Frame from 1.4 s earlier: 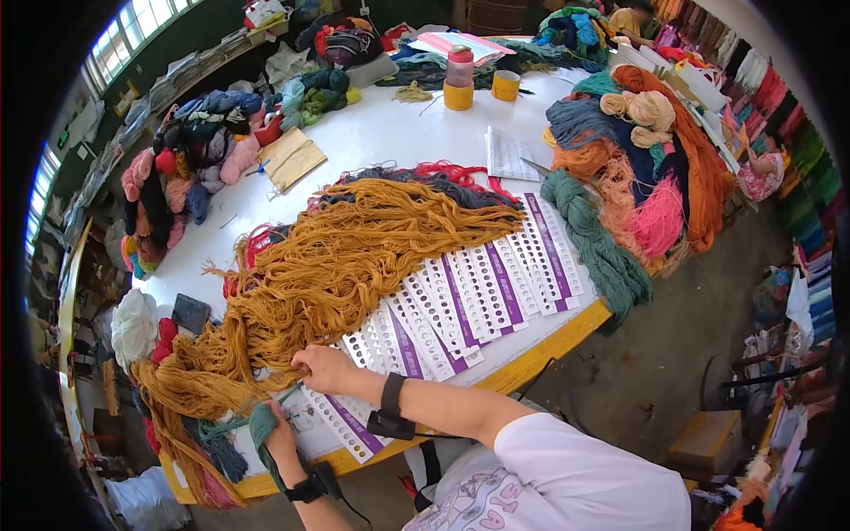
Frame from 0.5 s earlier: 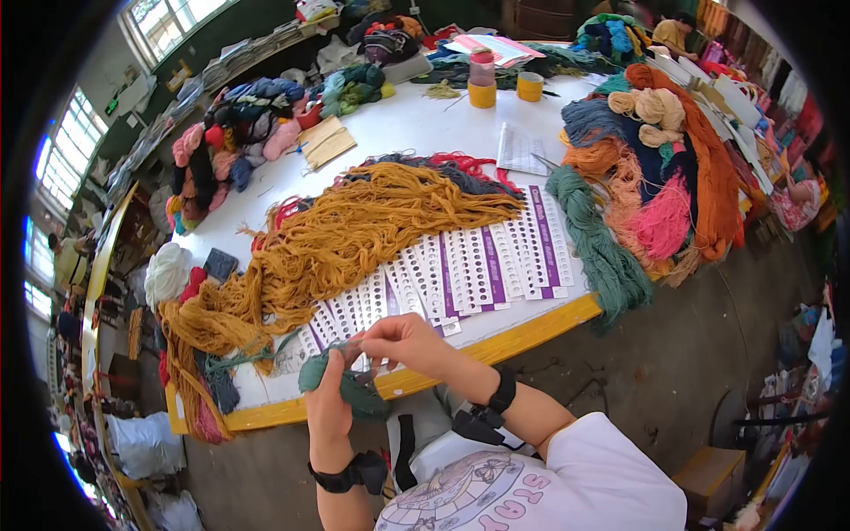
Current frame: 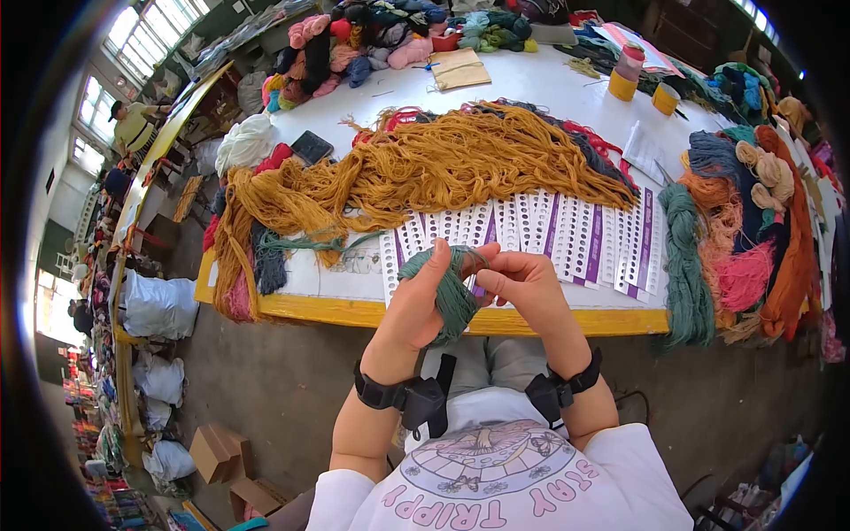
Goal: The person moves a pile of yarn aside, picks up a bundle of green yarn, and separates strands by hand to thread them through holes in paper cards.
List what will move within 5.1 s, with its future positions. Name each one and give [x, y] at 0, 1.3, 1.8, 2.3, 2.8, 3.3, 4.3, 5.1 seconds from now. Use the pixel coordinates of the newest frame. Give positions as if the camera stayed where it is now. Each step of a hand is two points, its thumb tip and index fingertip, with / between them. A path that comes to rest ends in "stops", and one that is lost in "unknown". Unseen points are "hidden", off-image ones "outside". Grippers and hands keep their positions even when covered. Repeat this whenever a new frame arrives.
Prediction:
left hand: [431, 237]/[485, 249] [428, 239]/[472, 245] [427, 240]/[476, 245] [427, 238]/[477, 243] [430, 242]/[475, 245] [425, 239]/[464, 246] [453, 252]/[457, 251] [447, 250]/[451, 245]
right hand: [483, 273]/[476, 275] [494, 253]/[477, 251] [472, 264]/[465, 264] [462, 270]/[461, 273] [457, 271]/[453, 272] [470, 263]/[466, 264] [474, 262]/[465, 259] [464, 266]/[459, 264]

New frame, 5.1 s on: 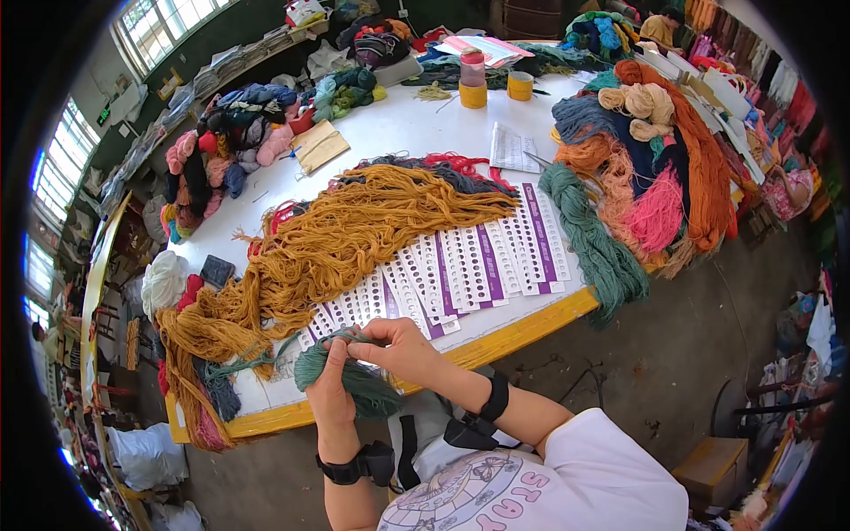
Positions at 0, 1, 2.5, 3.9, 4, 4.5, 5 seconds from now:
green yarn bundle: [344, 372] [307, 444] [293, 368] [278, 351] [277, 349] [289, 350] [234, 394]
green yarn strands: [356, 337] [472, 291] [377, 285] [424, 276] [422, 275] [415, 282] [252, 342]
white and purple punched card: [311, 337] [311, 337] [330, 355] [321, 359] [323, 358] [331, 362] [333, 359]
left hand: [334, 343]/[338, 336] [222, 467]/[222, 453] [313, 325]/[311, 332] [286, 331]/[289, 330] [283, 330]/[285, 328] [309, 337]/[307, 338] [184, 354]/[188, 345]
right hand: [354, 351]/[352, 348] [540, 196]/[544, 209] [306, 308]/[310, 312] [312, 312]/[316, 315] [312, 312]/[315, 315] [311, 324]/[306, 324] [316, 313]/[306, 314]

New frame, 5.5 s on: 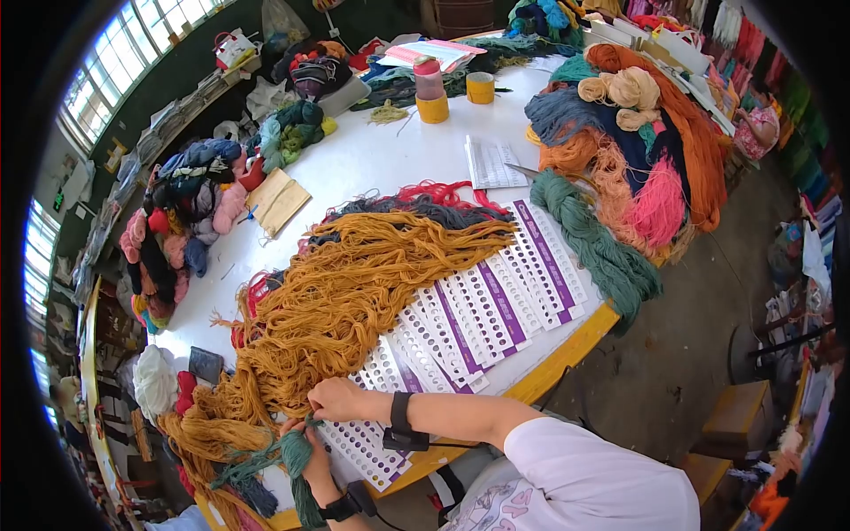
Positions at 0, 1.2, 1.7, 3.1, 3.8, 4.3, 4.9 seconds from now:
green yarn bundle: [295, 465] [284, 485] outside [363, 530] stops
white and purple punched card: [363, 451] [331, 463] stops
left hand: [308, 430]/[305, 427] [258, 478]/[269, 459] [322, 529]/[350, 493] [310, 521]/[352, 487] [328, 529]/[358, 483] [315, 523]/[358, 482] [317, 517]/[356, 481]
right hand: [321, 416]/[321, 407] [317, 423]/[312, 417] [361, 517]/[359, 511] [373, 505]/[372, 503] [369, 511]/[367, 505] [370, 517]/[368, 512] [372, 507]/[371, 499]

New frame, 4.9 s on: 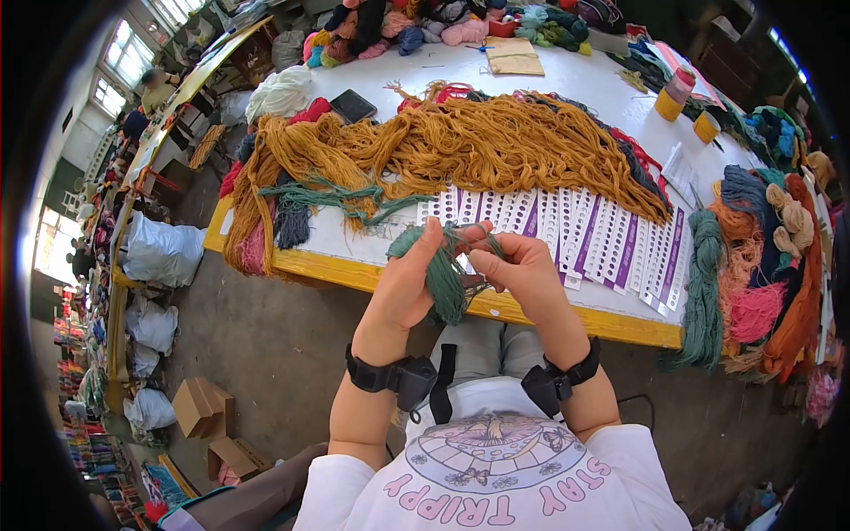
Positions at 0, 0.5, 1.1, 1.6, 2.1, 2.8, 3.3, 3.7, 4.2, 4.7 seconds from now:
green yarn bundle: [441, 272] [440, 270] [372, 298] [276, 353] [346, 228] [402, 212] [411, 196] [405, 210] [388, 205] [410, 200]
green yarn strands: [491, 244] [482, 252] [552, 251] [655, 309] [593, 214] [562, 212] [562, 211] [560, 211] [558, 214] [554, 215]
left hand: [423, 214]/[477, 227] [424, 211]/[474, 225] [287, 258]/[290, 242] [236, 332]/[242, 340] [383, 224]/[383, 226] [442, 194]/[439, 193] [444, 190]/[449, 193] [445, 197]/[444, 201] [429, 191]/[427, 196] [450, 197]/[448, 198]
right hand: [473, 254]/[468, 254] [463, 267]/[461, 265] [649, 193]/[650, 203] [817, 217]/[817, 216] [494, 156]/[491, 164] [457, 188]/[458, 186] [459, 189]/[461, 187] [459, 190]/[459, 188] [458, 191]/[458, 188] [457, 191]/[451, 185]

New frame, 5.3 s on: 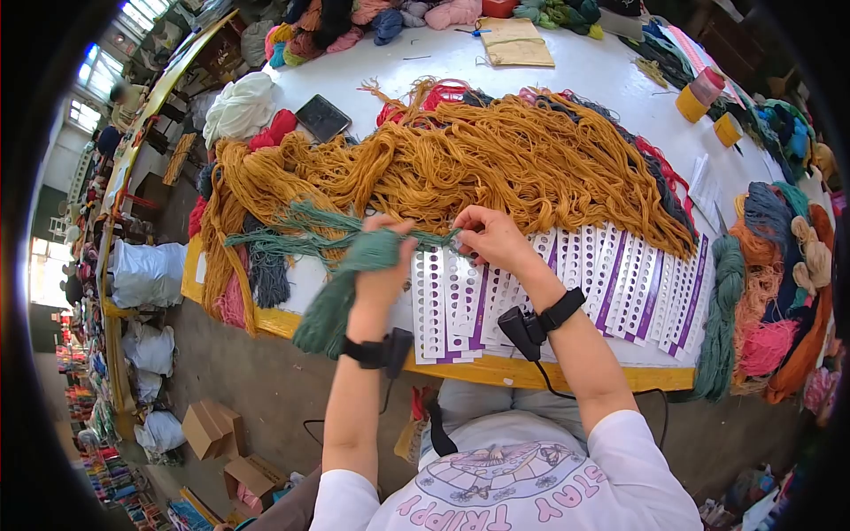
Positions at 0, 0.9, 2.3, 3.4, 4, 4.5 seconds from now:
green yarn bundle: [352, 272] [355, 346] [465, 443] [480, 444] [476, 434] [482, 432]
green yarn strands: hidden hidden [523, 417] [545, 405] [534, 395] [532, 396]
white and purple punched card: [436, 303] [431, 339] stops
left hand: [414, 240]/[410, 229] [312, 299]/[377, 281] [446, 408]/[515, 387] [470, 421]/[526, 375] [449, 392]/[524, 381] [477, 405]/[521, 363]
right hand: [462, 235]/[458, 231] [429, 300]/[428, 287] [543, 408]/[530, 407] [522, 411]/[515, 406] [528, 404]/[511, 393] [514, 413]/[504, 404]

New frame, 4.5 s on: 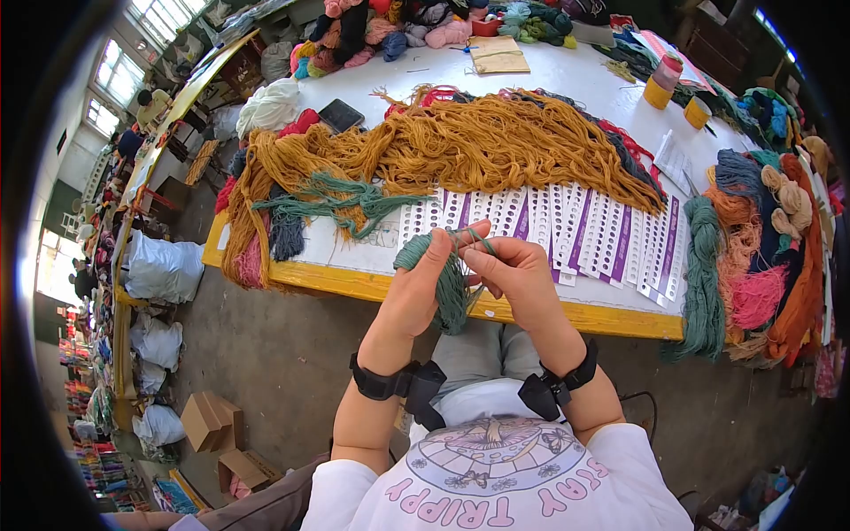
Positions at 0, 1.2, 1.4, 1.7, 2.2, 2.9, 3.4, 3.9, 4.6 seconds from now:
green yarn bundle: [445, 279] [352, 333] [324, 340] [329, 239] [383, 217] [384, 219] [385, 223] [388, 212] [306, 240]
green yarn strands: [483, 243] [614, 259] [685, 268] [588, 188] [559, 185] [559, 188] [564, 192] [560, 190] [370, 199]
white and purple punched card: hidden [437, 241] [437, 241] [437, 241] [453, 240] stops
left hand: [433, 225]/[476, 228] [223, 333]/[228, 320] [208, 316]/[215, 314] [392, 195]/[405, 196] [454, 186]/[453, 190] [450, 194]/[449, 200] [449, 192]/[445, 197] [455, 189]/[457, 195] [274, 195]/[285, 195]
right hand: [470, 257]/[463, 257] [756, 197]/[759, 208] [791, 185]/[793, 189] [510, 159]/[509, 166] [460, 186]/[458, 187] [468, 181]/[471, 181] [464, 192]/[467, 189] [461, 181]/[469, 190] [457, 211]/[470, 176]

